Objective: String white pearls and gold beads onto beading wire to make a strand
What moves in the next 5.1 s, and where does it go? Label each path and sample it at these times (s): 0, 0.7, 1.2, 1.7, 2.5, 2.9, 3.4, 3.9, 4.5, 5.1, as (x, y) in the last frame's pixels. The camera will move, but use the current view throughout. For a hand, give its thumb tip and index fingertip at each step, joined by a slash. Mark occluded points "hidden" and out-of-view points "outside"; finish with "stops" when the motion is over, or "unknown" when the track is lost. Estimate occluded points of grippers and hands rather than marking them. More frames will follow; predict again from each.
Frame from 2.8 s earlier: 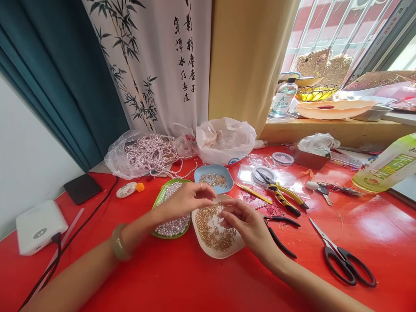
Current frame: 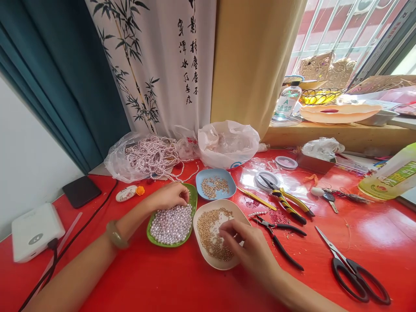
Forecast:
thin beading wire with strung beads: (220, 231) (225, 224) (226, 219) (224, 223) (223, 226) (225, 222) stops
left hand: (185, 203)/(187, 203) (219, 212)/(221, 208) (224, 213)/(220, 211) unknown
right hand: (225, 232)/(222, 238) (227, 222)/(227, 231) (231, 221)/(222, 217) (229, 224)/(221, 221) (229, 225)/(230, 224) (227, 224)/(227, 233) (229, 229)/(229, 237) (230, 231)/(229, 236) (233, 232)/(232, 239) (232, 227)/(231, 236)

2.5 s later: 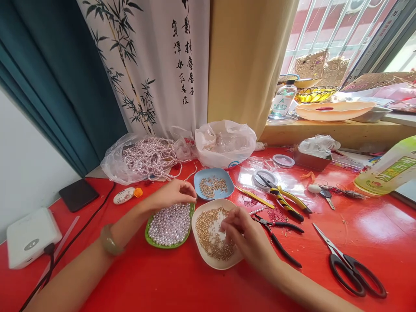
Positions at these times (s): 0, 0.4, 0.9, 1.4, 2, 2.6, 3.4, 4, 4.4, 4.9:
thin beading wire with strung beads: (221, 225) (222, 222) (222, 223) (222, 223) (224, 224) (224, 222) (224, 220) (222, 218) (222, 216) (222, 215)
left hand: (197, 202)/(197, 201) (218, 211)/(217, 208) (218, 213)/(217, 208) (218, 214)/(218, 210) (220, 216)/(220, 213) (221, 213)/(218, 211) (222, 216)/(220, 213) (221, 216)/(219, 212) (221, 218)/(220, 213) (218, 206)/(217, 203)
right hand: (226, 224)/(228, 223) (224, 224)/(225, 233) (227, 229)/(227, 236) (228, 230)/(227, 236) (230, 232)/(230, 238) (229, 227)/(229, 235) (227, 223)/(228, 233) (225, 221)/(225, 231) (225, 219)/(222, 226) (226, 219)/(224, 225)

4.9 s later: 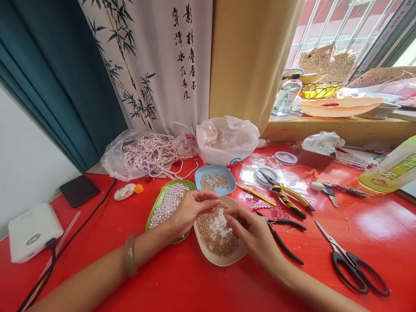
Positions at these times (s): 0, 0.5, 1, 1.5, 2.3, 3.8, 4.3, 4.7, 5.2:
left hand: (220, 202)/(219, 199) (222, 209)/(220, 206) (222, 211)/(221, 207) (223, 214)/(222, 208) (212, 233)/(218, 230) (221, 211)/(220, 207) (221, 212)/(220, 208) stops

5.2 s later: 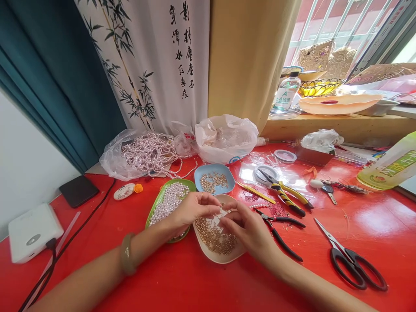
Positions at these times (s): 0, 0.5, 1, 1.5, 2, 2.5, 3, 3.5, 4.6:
thin beading wire with strung beads: (221, 215) (220, 214) (224, 215) (225, 216) (225, 215) (225, 214) (234, 202) (256, 174) (258, 172)
left hand: (222, 211)/(221, 208) (222, 210)/(220, 209) (205, 196)/(205, 192) (190, 193)/(193, 191) (206, 201)/(209, 197) (207, 203)/(209, 200) (197, 204)/(200, 204) (183, 203)/(188, 204) (185, 200)/(186, 202)
right hand: (222, 219)/(223, 213) (223, 217)/(220, 221) (227, 212)/(225, 218) (228, 211)/(225, 217) (227, 211)/(226, 213) (227, 211)/(226, 213) (236, 199)/(236, 206) (259, 174)/(257, 178) (263, 171)/(259, 175)

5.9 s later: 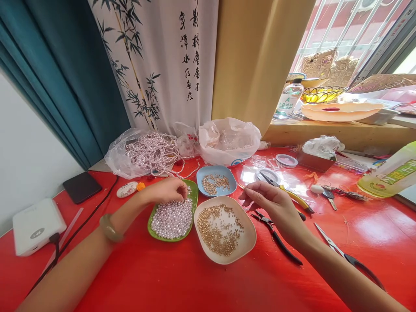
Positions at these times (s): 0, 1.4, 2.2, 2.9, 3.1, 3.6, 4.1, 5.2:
thin beading wire with strung beads: (244, 190) (223, 220) (224, 220) (223, 219) (222, 220) (222, 219) stops
left hand: (181, 200)/(185, 201) (221, 206)/(220, 202) (223, 207)/(221, 206) (222, 208)/(220, 206) (223, 210)/(221, 208) (222, 212)/(220, 208) stops
right hand: (248, 189)/(245, 196) (225, 219)/(227, 229) (225, 220)/(228, 230) (223, 220)/(226, 228) (223, 219)/(226, 228) (225, 221)/(228, 229) (224, 218)/(225, 226) (227, 219)/(225, 225)

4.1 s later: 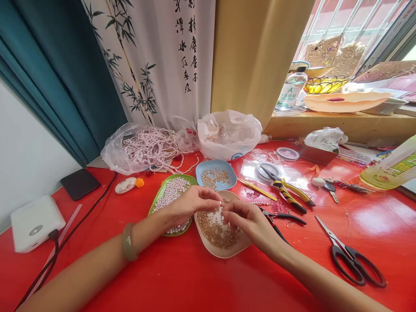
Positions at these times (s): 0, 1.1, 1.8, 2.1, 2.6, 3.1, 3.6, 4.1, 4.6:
left hand: (222, 206)/(222, 203) (223, 208)/(221, 203) (223, 209)/(222, 204) (215, 202)/(217, 201) (214, 228)/(216, 225) (222, 209)/(223, 211) (224, 205)/(223, 201) stops
right hand: (224, 213)/(226, 221) (228, 213)/(226, 219) (223, 208)/(225, 215) (227, 206)/(223, 203) (230, 210)/(229, 214) (228, 207)/(226, 214) (227, 213)/(227, 222) stops

